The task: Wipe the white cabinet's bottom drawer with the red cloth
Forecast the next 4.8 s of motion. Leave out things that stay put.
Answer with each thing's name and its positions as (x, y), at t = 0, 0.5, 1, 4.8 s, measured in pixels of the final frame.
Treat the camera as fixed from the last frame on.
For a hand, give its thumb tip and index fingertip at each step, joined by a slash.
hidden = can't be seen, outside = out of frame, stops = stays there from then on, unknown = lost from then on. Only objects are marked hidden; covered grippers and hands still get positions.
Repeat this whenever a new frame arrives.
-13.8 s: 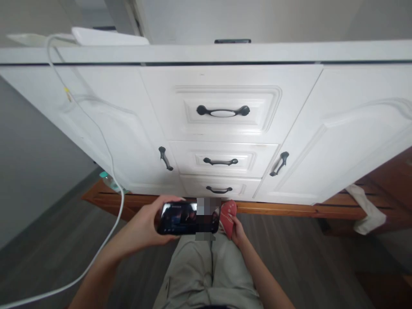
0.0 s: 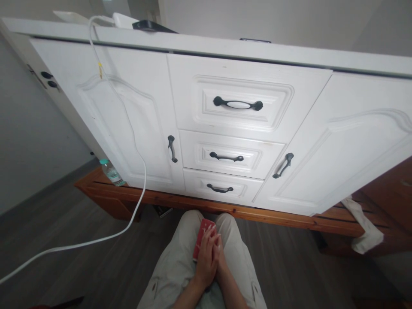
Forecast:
red cloth: (204, 238) (238, 188) (203, 196) (201, 180)
left hand: (215, 248)/(218, 236) (214, 244)/(213, 232) (212, 245)/(214, 236) (192, 257)/(197, 258)

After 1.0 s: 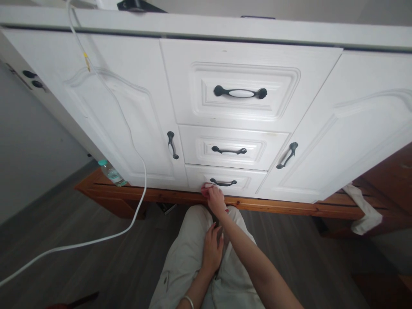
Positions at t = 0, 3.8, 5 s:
red cloth: (207, 191) (203, 175) (241, 178)
left hand: (220, 237)/(221, 228) (200, 250)/(206, 250) (200, 243)/(205, 243)
right hand: (210, 196)/(209, 193) (201, 185)/(202, 182) (248, 189)/(245, 185)

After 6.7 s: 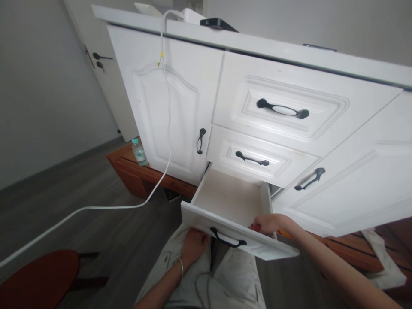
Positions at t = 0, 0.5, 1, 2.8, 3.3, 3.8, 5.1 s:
red cloth: hidden hidden (251, 190) (267, 257) (264, 255) hidden (244, 242)
white bottom drawer with black handle: (229, 235) (229, 235) (229, 235) (234, 202) (237, 189) stops
left hand: (204, 236)/(207, 239) (201, 237)/(204, 239) (202, 235)/(204, 237) (228, 210)/(228, 203) (230, 194)/(232, 188) unknown

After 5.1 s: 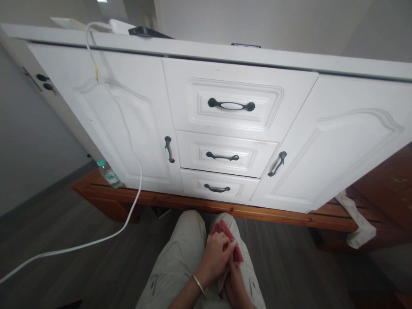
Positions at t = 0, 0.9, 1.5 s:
red cloth: (229, 240) (219, 249) (221, 247)
left hand: (232, 239)/(231, 250) (223, 188)/(222, 190) (222, 186)/(222, 189)

